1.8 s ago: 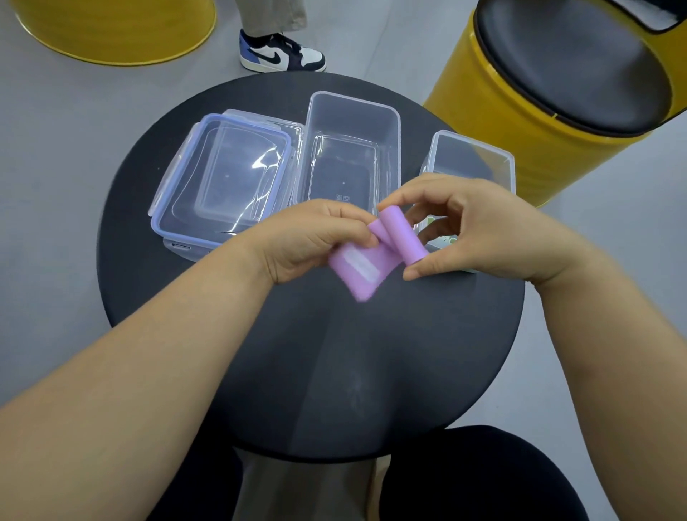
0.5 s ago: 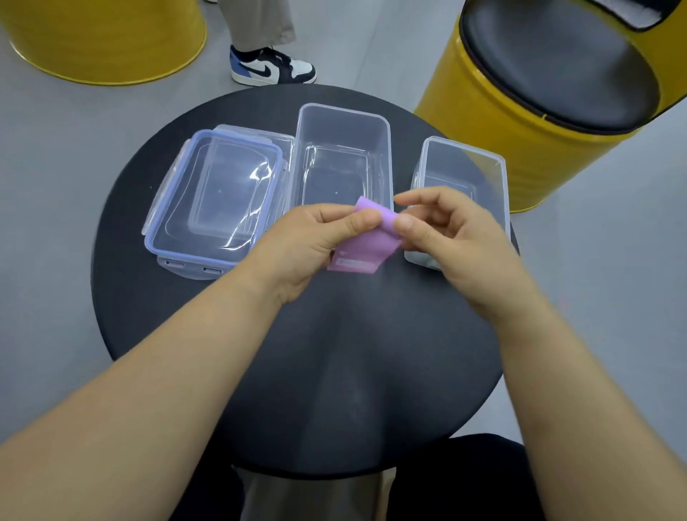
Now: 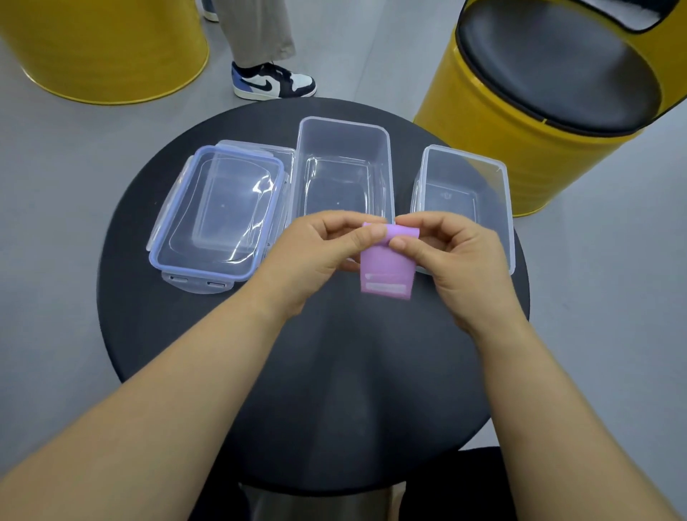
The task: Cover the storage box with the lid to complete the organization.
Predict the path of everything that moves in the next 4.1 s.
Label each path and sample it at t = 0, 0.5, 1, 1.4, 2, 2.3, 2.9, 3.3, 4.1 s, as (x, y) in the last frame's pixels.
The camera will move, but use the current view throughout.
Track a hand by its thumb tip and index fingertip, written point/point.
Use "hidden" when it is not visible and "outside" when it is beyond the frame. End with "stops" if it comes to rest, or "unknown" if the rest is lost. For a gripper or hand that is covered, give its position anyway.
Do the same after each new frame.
purple resistance band: (388, 258) (386, 260) (386, 255) (388, 247) (390, 249) (388, 249) (382, 245) (364, 217) (342, 235)
left hand: (380, 232)/(387, 226) (378, 253)/(386, 225) (378, 241)/(384, 230) (377, 252)/(384, 227) (385, 257)/(388, 223) (381, 252)/(387, 239) (379, 253)/(377, 233) (353, 215)/(351, 203) (303, 236)/(300, 220)
right hand: (388, 240)/(396, 220) (396, 236)/(389, 224) (389, 253)/(393, 231) (390, 254)/(395, 224) (393, 251)/(392, 233) (387, 260)/(390, 234) (383, 255)/(391, 233) (373, 222)/(376, 204) (342, 235)/(337, 228)

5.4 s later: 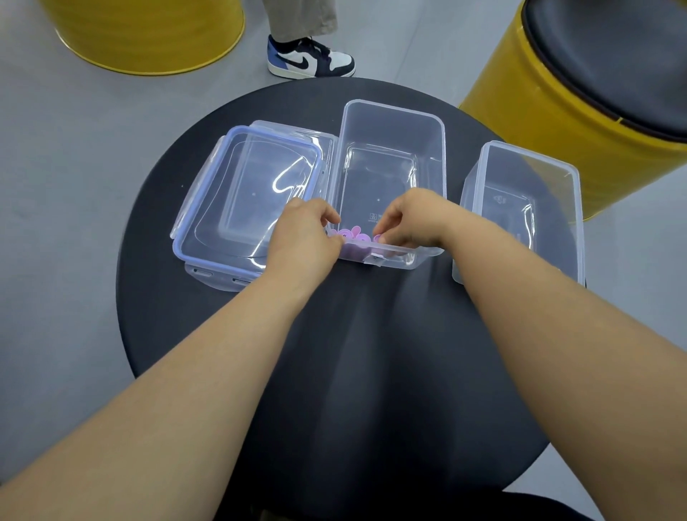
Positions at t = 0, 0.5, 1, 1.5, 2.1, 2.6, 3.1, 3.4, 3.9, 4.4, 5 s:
blue-rimmed clip lid: (250, 201) (250, 201) (250, 201) (250, 201) (250, 201) (250, 201) (254, 205) (237, 203) (345, 124) (398, 153) (389, 175)
left hand: (336, 233)/(336, 218) (338, 232)/(336, 218) (338, 230)/(334, 215) (338, 230)/(334, 215) (338, 230)/(335, 215) (259, 187)/(264, 179) (188, 235)/(186, 229) (166, 244)/(163, 239) (271, 168)/(270, 182) (352, 177)/(330, 161) (345, 188)/(326, 180)
right hand: (379, 242)/(374, 239) (377, 243)/(380, 242) (377, 240)/(379, 239) (377, 239)/(376, 233) (380, 230)/(376, 227) (342, 169)/(331, 162) (266, 253)/(273, 251) (253, 255)/(270, 238) (388, 218)/(412, 167) (461, 197)/(465, 175) (449, 212)/(449, 199)

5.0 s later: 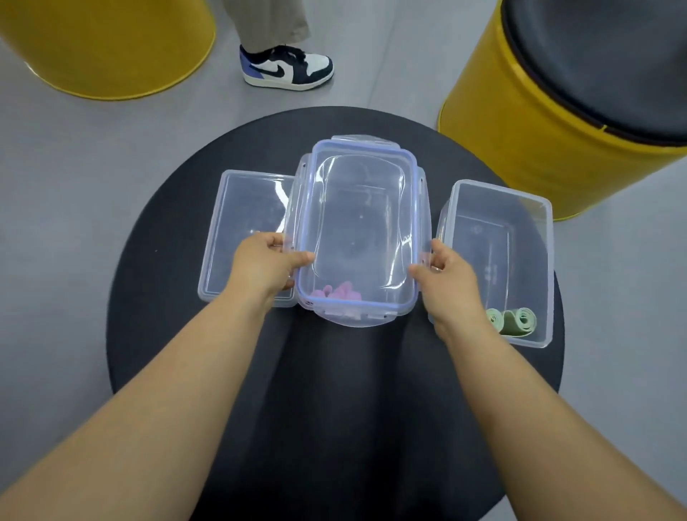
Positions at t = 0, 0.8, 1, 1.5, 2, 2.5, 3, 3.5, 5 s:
left hand: (312, 254)/(295, 241) (314, 245)/(288, 212) (309, 223)/(291, 202) (304, 220)/(293, 201) (300, 225)/(307, 217) (300, 226)/(310, 215) (314, 209)/(306, 207) (314, 201)/(296, 203) (311, 218)/(291, 214)
right hand: (417, 271)/(418, 252) (413, 251)/(416, 238) (412, 230)/(412, 226) (416, 226)/(425, 207) (411, 227)/(408, 221) (412, 228)/(407, 222) (412, 221)/(422, 211) (417, 217)/(426, 206) (413, 232)/(421, 216)

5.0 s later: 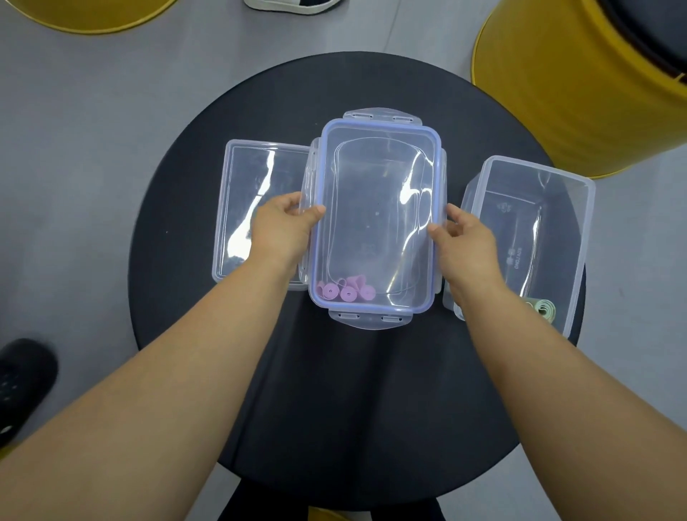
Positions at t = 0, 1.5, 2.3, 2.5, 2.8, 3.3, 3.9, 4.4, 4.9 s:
left hand: (324, 205)/(303, 196) (372, 215)/(356, 160) (375, 222)/(356, 164) (376, 221)/(356, 165) (373, 223)/(367, 178) (378, 246)/(381, 199) (378, 248)/(380, 201) (222, 240)/(198, 230) (223, 246)/(215, 254)
right hand: (434, 222)/(444, 200) (401, 141)/(406, 107) (382, 124)/(382, 117) (395, 148)/(396, 126) (407, 315)/(397, 320) (389, 297)/(373, 302) (380, 305)/(365, 313) (215, 255)/(262, 223) (219, 278)/(259, 243)

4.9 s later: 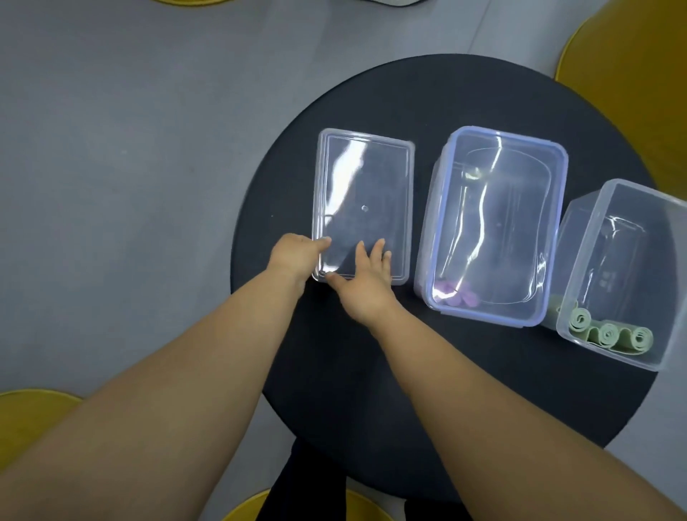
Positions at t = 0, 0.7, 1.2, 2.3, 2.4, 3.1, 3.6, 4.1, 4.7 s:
clear flat plastic lid: (364, 208) (496, 216) (658, 285) (604, 269) (606, 270) (603, 269) (603, 270) (613, 271) (609, 271)
left hand: (328, 236)/(320, 243) (437, 231)/(449, 218) (621, 282)/(633, 289) (560, 278)/(575, 287) (560, 281)/(592, 292) (571, 281)/(575, 286) (576, 281)/(571, 255) (569, 285)/(593, 301) (562, 288)/(585, 301)
right hand: (328, 268)/(360, 237) (609, 237)/(592, 224) outside outside (686, 303)/(685, 288) (684, 306)/(686, 297) (683, 323)/(668, 307) (668, 353)/(649, 346) (658, 352)/(655, 345)

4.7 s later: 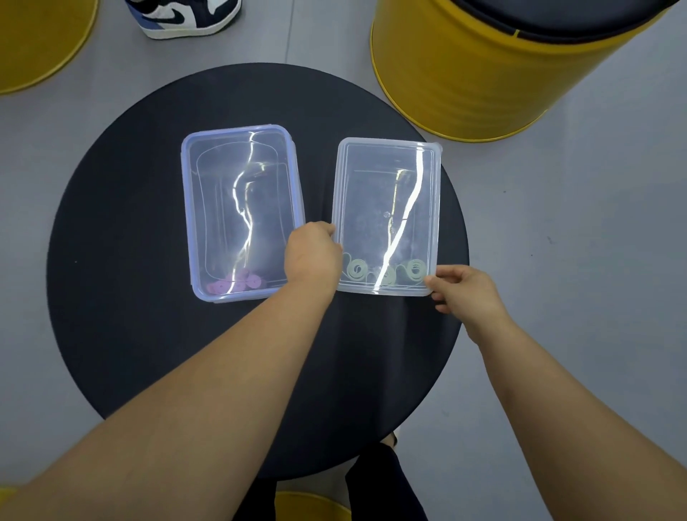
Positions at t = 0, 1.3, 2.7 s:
left hand: (324, 246)/(329, 252) (333, 287)/(341, 304) (293, 252)/(251, 218)
right hand: (424, 275)/(427, 269) (428, 272)/(433, 272) (427, 248)/(421, 239)

